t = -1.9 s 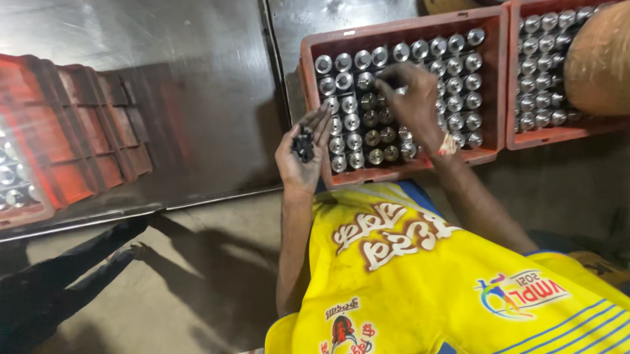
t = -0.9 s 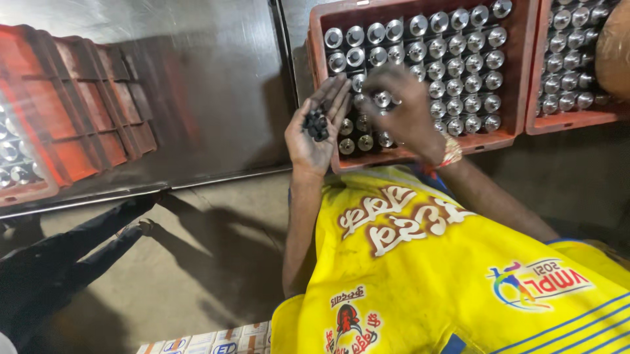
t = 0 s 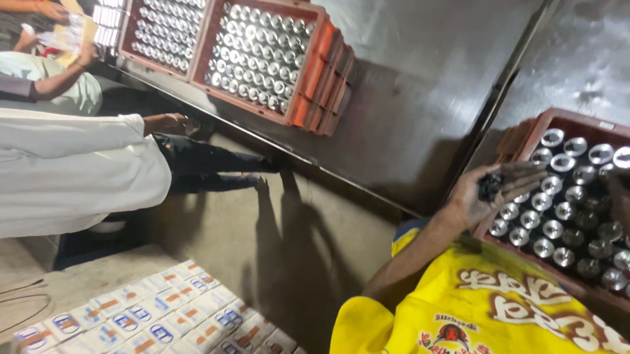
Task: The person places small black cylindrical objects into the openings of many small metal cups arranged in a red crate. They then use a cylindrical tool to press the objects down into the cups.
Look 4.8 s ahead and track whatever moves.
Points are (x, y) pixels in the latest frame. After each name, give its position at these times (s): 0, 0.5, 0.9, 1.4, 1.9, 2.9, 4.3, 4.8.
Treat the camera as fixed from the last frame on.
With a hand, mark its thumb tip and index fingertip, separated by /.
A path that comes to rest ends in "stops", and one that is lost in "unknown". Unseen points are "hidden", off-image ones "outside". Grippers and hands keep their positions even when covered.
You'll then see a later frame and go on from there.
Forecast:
handful of small black caps: (489, 186) (501, 198) (503, 199) (508, 215) (509, 211) (511, 205) (516, 215) (511, 213)
left hand: (513, 142)/(562, 151) (525, 155)/(554, 151) (536, 155)/(556, 159) (524, 194)/(557, 199) (520, 191)/(539, 198) (511, 189)/(534, 196) (524, 196)/(556, 202) (518, 195)/(542, 205)
right hand: (588, 152)/(576, 161) (522, 194)/(521, 179) (538, 194)/(544, 185) (590, 216)/(599, 210) (627, 215)/outside (565, 227)/(580, 218) (571, 240)/(587, 225) outside

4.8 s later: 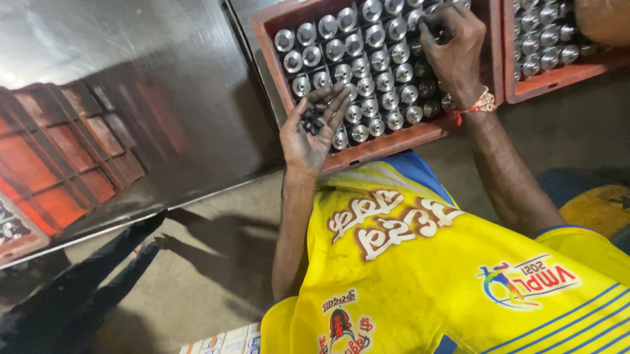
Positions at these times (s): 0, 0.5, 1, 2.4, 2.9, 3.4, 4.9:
handful of small black caps: (312, 119) (316, 114) (314, 121) (317, 120) (318, 117) (316, 118) (269, 133)
left hand: (303, 100)/(324, 93) (308, 96)/(333, 82) (307, 99)/(332, 82) (307, 97)/(331, 81) (313, 98)/(337, 82) (305, 97)/(331, 78) (254, 120)/(272, 98)

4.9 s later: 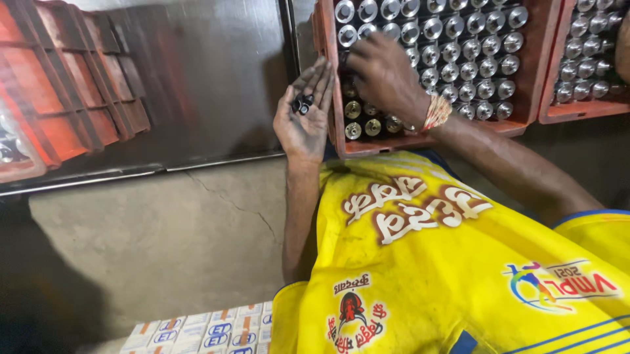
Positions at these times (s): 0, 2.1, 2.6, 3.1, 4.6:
left hand: (290, 87)/(313, 69) (302, 81)/(327, 64) (281, 68)/(293, 57) (282, 65)/(294, 70) (318, 94)/(340, 78)

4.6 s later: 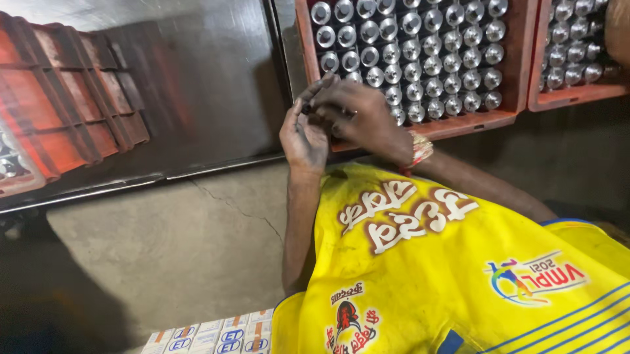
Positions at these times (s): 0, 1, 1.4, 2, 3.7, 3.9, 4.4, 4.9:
left hand: (299, 98)/(322, 81) (306, 89)/(338, 74) (321, 94)/(350, 77) (329, 91)/(350, 85) (350, 62)/(347, 54) (352, 69)/(350, 67) (351, 68)/(347, 70) outside
right hand: (332, 106)/(328, 96) (367, 55)/(374, 50) (358, 95)/(359, 86) (421, 51)/(424, 45) unknown

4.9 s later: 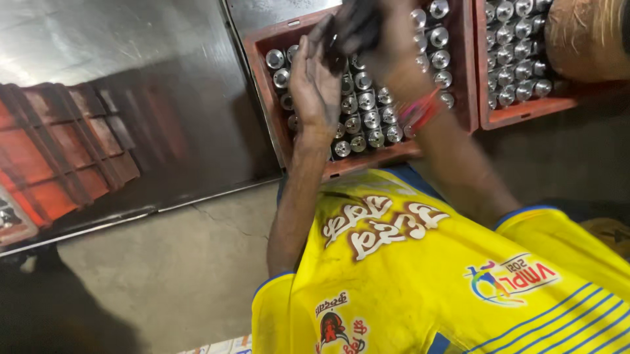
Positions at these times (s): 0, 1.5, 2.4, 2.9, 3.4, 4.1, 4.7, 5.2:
handful of small black caps: (346, 37) (289, 113) (293, 109) (296, 110) (293, 109) (299, 105) (300, 109) (273, 111)
left hand: (300, 44)/(319, 22) (272, 99)/(289, 91) (276, 92)/(291, 87) (279, 97)/(297, 86) (277, 95)/(293, 86) (283, 90)/(300, 80) (282, 97)/(301, 84) (254, 101)/(268, 87)
right hand: outside (301, 146)/(303, 130) (382, 95)/(381, 86) (303, 149)/(299, 134) (393, 74)/(396, 67) (384, 77)/(386, 67) (320, 135)/(318, 121) (359, 108)/(362, 107)

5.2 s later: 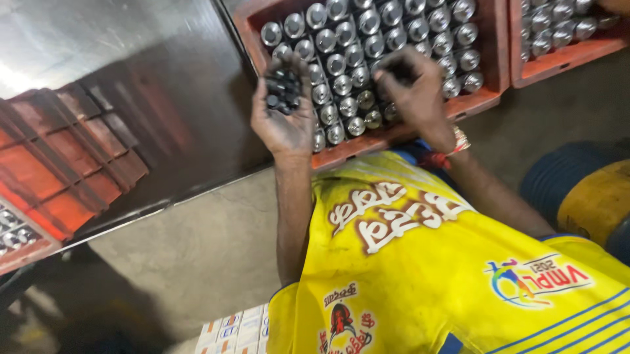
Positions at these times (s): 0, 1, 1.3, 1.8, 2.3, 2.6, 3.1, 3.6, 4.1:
handful of small black caps: (282, 90) (275, 107) (279, 103) (278, 103) (283, 100) (282, 102) (302, 94) (309, 97) (300, 93)
left hand: (260, 81)/(274, 63) (251, 97)/(265, 81) (256, 93)/(270, 76) (256, 94)/(270, 78) (260, 90)/(276, 75) (259, 91)/(276, 76) (280, 82)/(300, 66) (289, 83)/(309, 64) (281, 80)/(298, 64)
right hand: (378, 75)/(381, 73) (357, 100)/(354, 95) (347, 103)/(350, 97) (451, 15)/(461, 4) (439, 15)/(454, 2) (449, 23)/(458, 19) (413, 25)/(417, 19) (329, 132)/(332, 118) (462, 10)/(474, 6)

